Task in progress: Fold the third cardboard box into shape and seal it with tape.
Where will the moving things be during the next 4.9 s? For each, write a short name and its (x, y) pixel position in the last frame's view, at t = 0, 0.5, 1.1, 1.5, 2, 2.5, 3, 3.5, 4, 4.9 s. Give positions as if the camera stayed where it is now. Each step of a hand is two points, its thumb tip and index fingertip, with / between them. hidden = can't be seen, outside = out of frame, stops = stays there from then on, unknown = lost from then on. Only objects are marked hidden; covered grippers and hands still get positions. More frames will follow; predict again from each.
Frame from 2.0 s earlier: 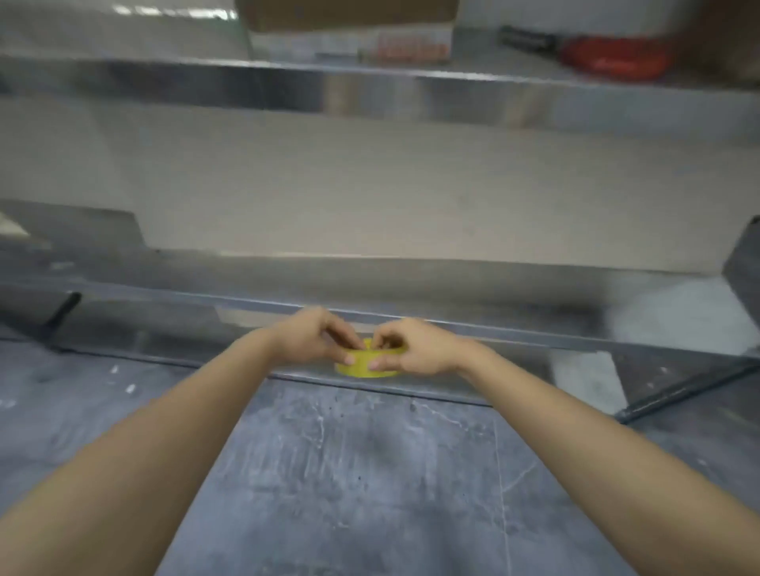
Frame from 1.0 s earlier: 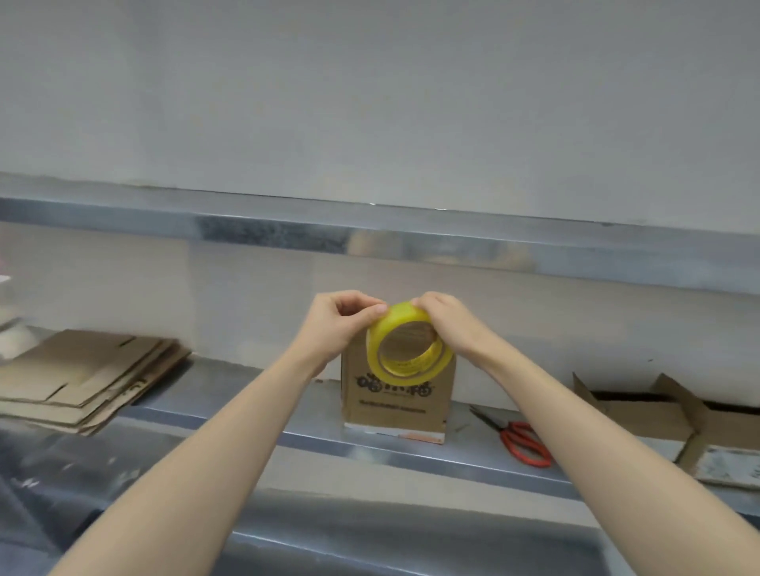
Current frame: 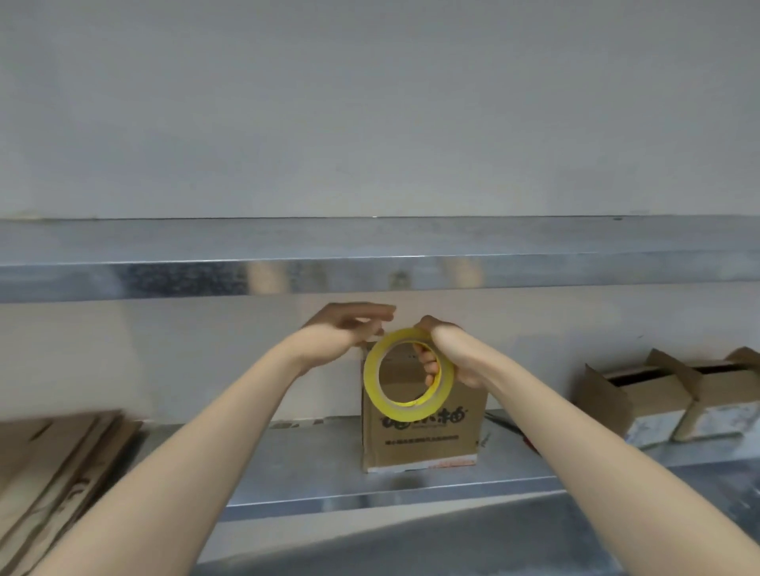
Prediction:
yellow tape roll: (408, 374) (418, 385) (397, 357) (378, 333) (389, 335) (387, 328) (392, 327) (405, 336) (412, 352) (422, 356)
left hand: (378, 320)/(394, 314) (392, 339)/(395, 341) (355, 301)/(358, 306) (327, 295)/(339, 303) (372, 300)/(375, 309) (365, 307)/(375, 316) (355, 358)/(368, 361) (384, 373)/(392, 369) (377, 306)/(393, 322) (397, 329)/(402, 323)
right hand: (417, 330)/(421, 350) (421, 340)/(429, 359) (405, 340)/(402, 343) (395, 336)/(389, 351) (373, 343)/(384, 355) (365, 328)/(371, 344) (383, 321)/(390, 342) (397, 331)/(407, 349) (404, 356)/(411, 369) (403, 359)/(418, 372)

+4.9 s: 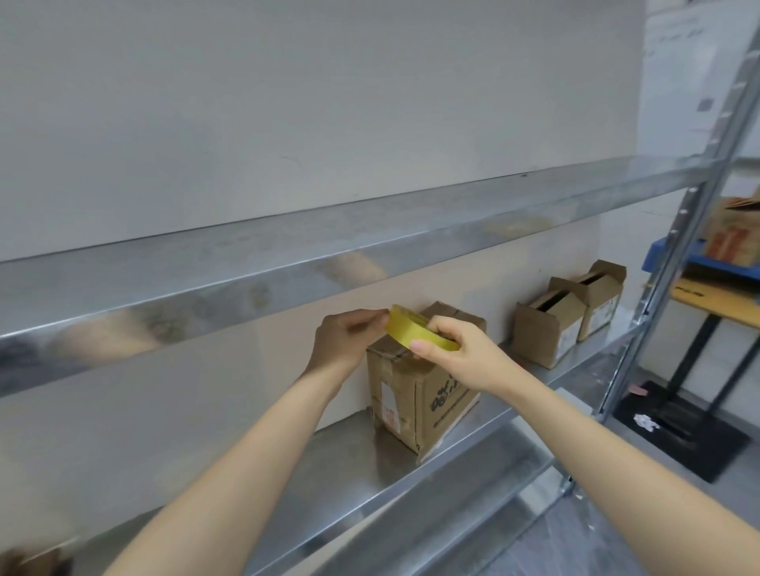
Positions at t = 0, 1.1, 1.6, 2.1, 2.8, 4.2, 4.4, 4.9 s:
yellow tape roll: (422, 334) (414, 338) (420, 335) (431, 338) (449, 404) stops
left hand: (386, 316)/(388, 309) (385, 323)/(389, 327) (396, 315)/(392, 335) (380, 299)/(393, 315) (359, 338)/(358, 345) (369, 351)/(367, 350) (367, 350)/(365, 348) (364, 334)/(367, 336)
right hand: (410, 342)/(420, 351) (422, 358)/(422, 354) (431, 355)/(431, 352) (417, 336)/(430, 346) (414, 390)/(446, 407) (422, 390)/(446, 399) stops

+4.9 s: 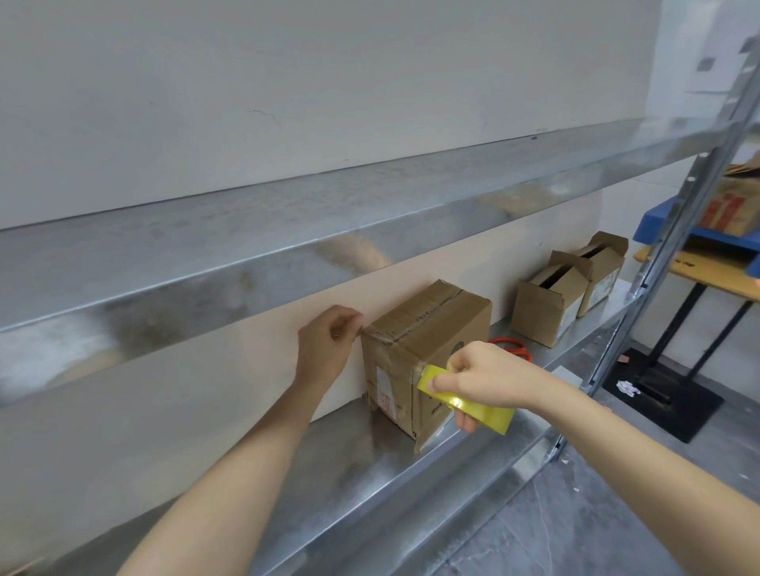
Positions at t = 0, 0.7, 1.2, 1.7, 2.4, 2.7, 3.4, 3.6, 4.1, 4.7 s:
yellow tape roll: (465, 399) (468, 401) (472, 398) (473, 402) (470, 406) (477, 409) (476, 422) (483, 438) (461, 426) (449, 424)
left hand: (358, 321)/(361, 324) (368, 350)/(362, 346) (386, 346)/(394, 333) (394, 348)/(390, 355) (398, 357)/(399, 359) (417, 357)/(406, 358) (428, 374)/(438, 361) (424, 372)/(434, 358) (431, 373)/(426, 349) (452, 383)/(414, 348)
right hand: (429, 385)/(451, 397) (431, 384)/(454, 397) (437, 383)/(462, 398) (439, 386)/(460, 402) (434, 374)/(457, 412) (437, 377)/(461, 412) (437, 379)/(460, 414) (446, 379)/(477, 431) (434, 406)/(448, 428) (477, 383)/(483, 384)

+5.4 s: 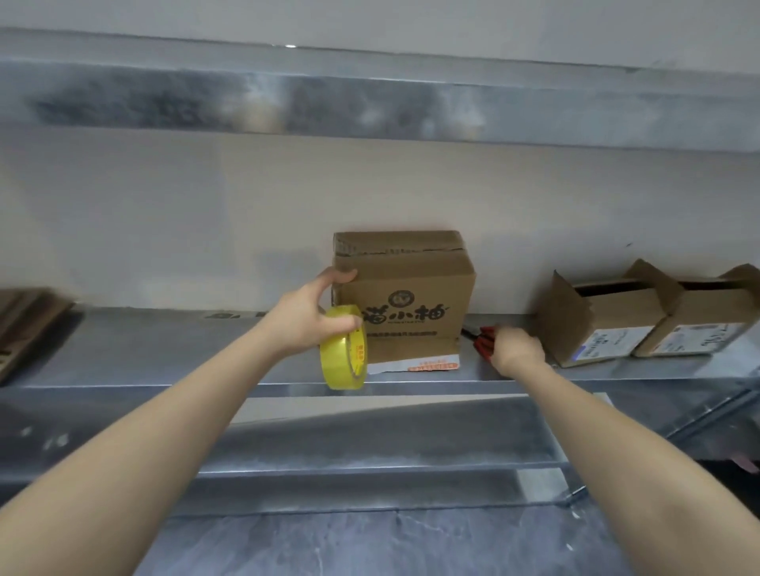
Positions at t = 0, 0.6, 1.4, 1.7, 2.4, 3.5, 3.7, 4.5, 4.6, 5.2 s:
yellow tape roll: (343, 348) (329, 346) (323, 347) (318, 349) (258, 349) (244, 350) stops
red-handled scissors: (483, 342) (515, 332) (410, 299) (386, 300) (382, 302) (388, 316) (398, 324) (503, 304) (499, 304) (500, 325)
left hand: (359, 318)/(356, 275) (361, 309)/(357, 266) (364, 313)/(356, 267) (365, 310)/(356, 267) (312, 324)/(288, 245) (337, 274)/(347, 261) (345, 284)/(351, 266) (356, 284)/(349, 265) (351, 276)/(347, 258) (343, 275)/(345, 260)
right hand: (477, 337)/(489, 337) (509, 343)/(515, 340) (373, 309)/(416, 311) (352, 316)/(393, 308) (351, 324)/(396, 307) (363, 344)/(395, 306) (374, 350)/(406, 313) (470, 309)/(504, 309) (465, 304)/(498, 304) (487, 320)/(503, 335)

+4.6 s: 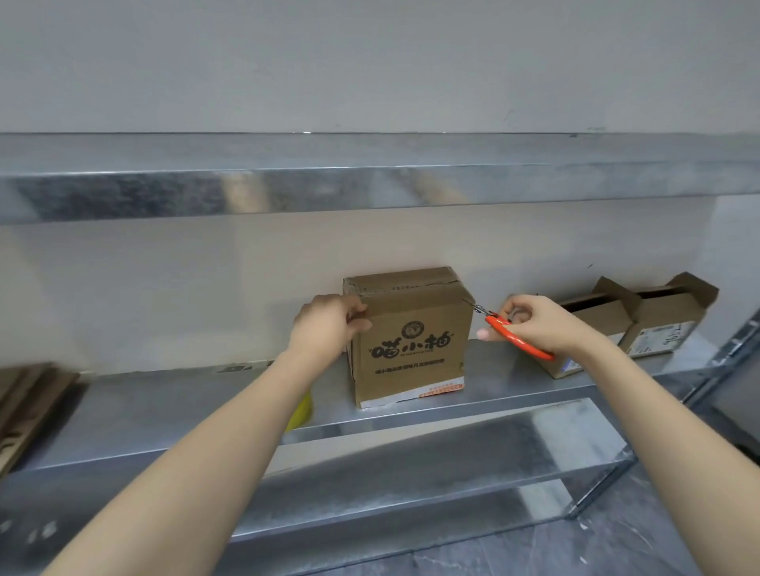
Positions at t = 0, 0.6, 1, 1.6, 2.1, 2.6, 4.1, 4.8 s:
brown cardboard box with printed logo: (408, 338) (408, 334) (408, 334) (413, 334) (413, 336) (418, 338) (433, 348) (423, 329)
red-handled scissors: (505, 329) (501, 346) (484, 366) (488, 376) (488, 376) (488, 376) hidden (494, 385)
left hand: (368, 317)/(361, 301) (360, 317)/(358, 304) (355, 314)/(353, 308) (358, 319)/(366, 300) (368, 282)/(359, 276) (352, 278)/(352, 290) (404, 376)/(350, 342) (426, 350)/(368, 317)
right hand: (475, 332)/(500, 328) (487, 343)/(503, 356) (484, 369)/(492, 372) (479, 268)/(481, 276) (433, 272)/(458, 257) (435, 290)/(463, 269) (482, 399)/(501, 366) (506, 375)/(498, 356)

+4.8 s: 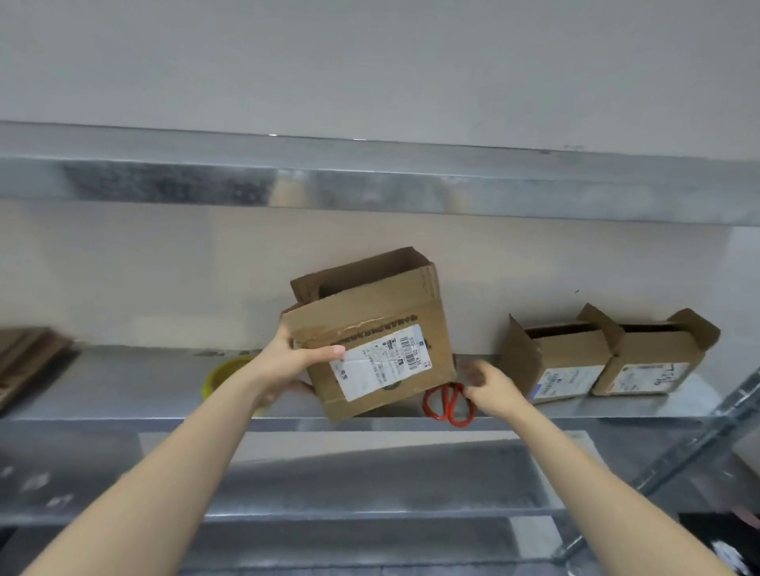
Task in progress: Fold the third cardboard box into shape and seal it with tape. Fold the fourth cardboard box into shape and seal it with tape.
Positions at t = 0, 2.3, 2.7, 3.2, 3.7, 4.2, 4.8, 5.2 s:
brown cardboard box with printed logo: (370, 335) (505, 336) (505, 336) hidden hidden hidden hidden hidden
red-handled scissors: (450, 401) hidden (332, 389) stops
plain flattened cardboard box: (12, 344) (12, 344) (12, 344) (12, 344) (12, 344) outside outside outside
left hand: (355, 353)/(319, 317) (442, 338)/(427, 306) (198, 307)/(190, 298) outside outside outside outside outside
right hand: (463, 393)/(461, 373) (377, 371)/(380, 348) (287, 323)/(292, 303) (20, 350)/(44, 326) outside outside outside/(9, 332) outside/(44, 289)

